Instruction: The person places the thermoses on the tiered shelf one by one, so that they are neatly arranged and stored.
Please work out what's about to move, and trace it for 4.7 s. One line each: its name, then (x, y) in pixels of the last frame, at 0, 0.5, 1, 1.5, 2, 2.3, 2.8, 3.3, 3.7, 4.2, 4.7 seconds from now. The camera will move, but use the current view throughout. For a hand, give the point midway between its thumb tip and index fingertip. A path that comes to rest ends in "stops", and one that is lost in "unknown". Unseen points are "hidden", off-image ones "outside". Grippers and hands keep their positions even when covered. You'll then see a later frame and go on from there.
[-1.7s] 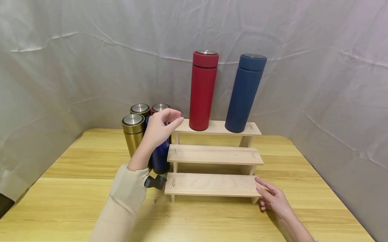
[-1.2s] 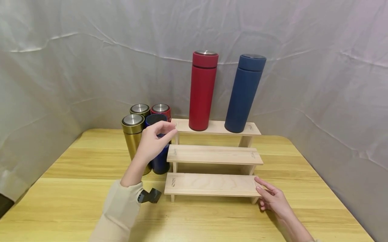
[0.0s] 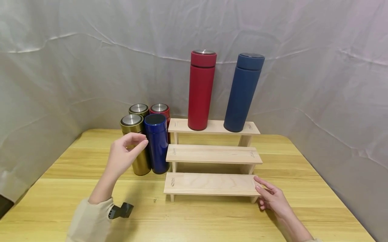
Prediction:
gold thermos: (138, 148) (138, 148) (138, 148) (138, 148) (138, 148) (136, 147) (136, 147) (136, 146) (135, 147) (126, 146) (123, 146)
left hand: (147, 140) (130, 139) (123, 137) (127, 135) (134, 138) (135, 139) (138, 140) (138, 141) (137, 142) (130, 142) (128, 141)

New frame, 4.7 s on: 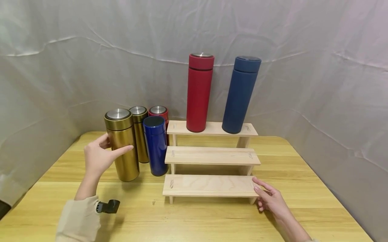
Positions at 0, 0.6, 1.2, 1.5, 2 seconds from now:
gold thermos: (123, 145) (126, 140) (140, 137) (150, 134) (173, 130)
left hand: (127, 143) (129, 136) (142, 132) (153, 129) (177, 126)

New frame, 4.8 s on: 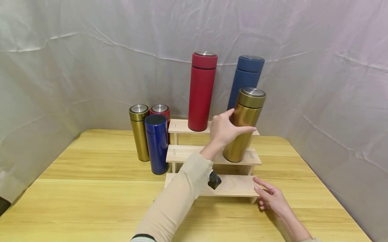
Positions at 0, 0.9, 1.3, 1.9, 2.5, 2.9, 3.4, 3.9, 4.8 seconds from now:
left hand: (248, 120) (246, 119) (244, 120) (235, 122) (221, 130) (210, 135) (198, 136) (183, 140) (150, 137)

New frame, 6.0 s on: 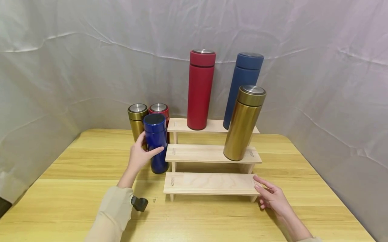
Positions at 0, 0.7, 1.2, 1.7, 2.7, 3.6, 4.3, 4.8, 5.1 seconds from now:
glossy dark blue thermos: (157, 143) (156, 144) (155, 144) (149, 139) (145, 125) (171, 120) (188, 120) (197, 122) (200, 122)
left hand: (157, 138) (158, 140) (157, 139) (151, 133) (148, 117) (174, 113) (191, 113) (200, 116) (203, 116)

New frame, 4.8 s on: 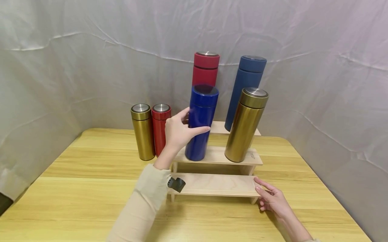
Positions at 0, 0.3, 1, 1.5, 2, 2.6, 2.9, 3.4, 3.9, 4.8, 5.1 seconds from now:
left hand: (203, 117) (206, 117) (204, 117) (198, 117) (190, 122) (172, 125) (161, 128) (145, 128) (139, 124) (142, 123) (143, 125)

